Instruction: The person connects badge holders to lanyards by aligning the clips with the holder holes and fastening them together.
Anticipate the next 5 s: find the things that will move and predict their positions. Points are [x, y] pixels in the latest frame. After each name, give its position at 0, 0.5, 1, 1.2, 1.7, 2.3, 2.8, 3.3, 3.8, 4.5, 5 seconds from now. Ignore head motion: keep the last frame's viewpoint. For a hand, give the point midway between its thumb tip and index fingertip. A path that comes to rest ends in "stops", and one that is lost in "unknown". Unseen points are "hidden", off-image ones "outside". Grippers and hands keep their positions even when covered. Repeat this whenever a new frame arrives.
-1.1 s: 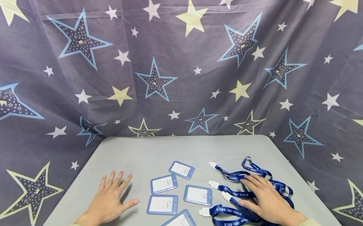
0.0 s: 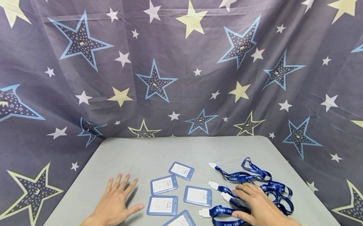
left hand: [136, 190] [140, 192] [144, 194] [144, 195] [147, 196] [150, 199] [153, 201] [159, 203] [163, 206] [168, 213] [173, 217]
right hand: [227, 200] [224, 205] [220, 210] [219, 213] [217, 221] outside outside outside outside outside outside

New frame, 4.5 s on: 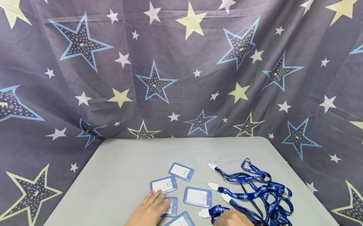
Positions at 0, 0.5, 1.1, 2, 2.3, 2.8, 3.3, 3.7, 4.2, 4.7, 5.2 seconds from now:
blue badge holder: [181, 222] [181, 222] [183, 221] [184, 221] [185, 222] [186, 223] [188, 222] stops
left hand: [168, 214] [173, 218] [173, 225] outside outside stops

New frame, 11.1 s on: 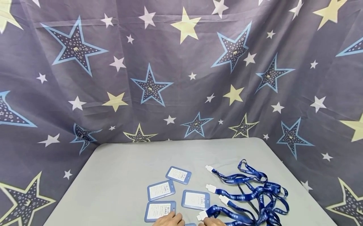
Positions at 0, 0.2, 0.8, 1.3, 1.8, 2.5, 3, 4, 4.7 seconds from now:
blue lanyard with white clip: [223, 211] [223, 211] [223, 211] [223, 211] [223, 211] [223, 211] [223, 211] [211, 217] [210, 217]
left hand: outside outside outside outside outside outside outside [171, 224] [167, 220]
right hand: outside outside outside outside outside outside [196, 224] [200, 216] [198, 215]

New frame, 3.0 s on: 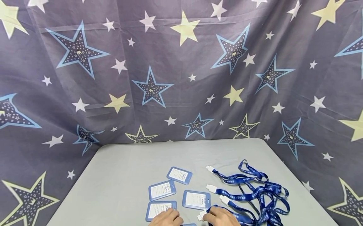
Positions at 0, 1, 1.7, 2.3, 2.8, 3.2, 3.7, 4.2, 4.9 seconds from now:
blue lanyard with white clip: [228, 210] [211, 216] [210, 217] [209, 217] [205, 217] [204, 216] [203, 216] [202, 217] [237, 219]
left hand: outside [172, 224] [168, 220] [162, 215] [164, 218] [164, 218] [164, 217] [163, 216] [161, 213]
right hand: [196, 224] [200, 215] [199, 215] [199, 215] [199, 216] [199, 215] [200, 216] [199, 216] [195, 214]

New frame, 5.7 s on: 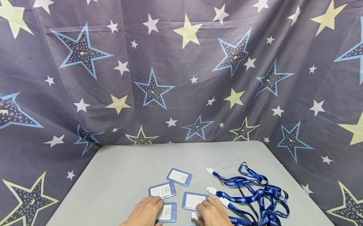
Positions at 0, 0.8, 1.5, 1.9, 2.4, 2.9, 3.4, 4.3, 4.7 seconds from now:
blue lanyard with white clip: [237, 221] [235, 220] [231, 219] [229, 218] [228, 218] [227, 217] [225, 216] stops
right hand: [193, 215] [191, 214] [186, 213] [183, 214] [180, 213] [180, 212] [178, 212] stops

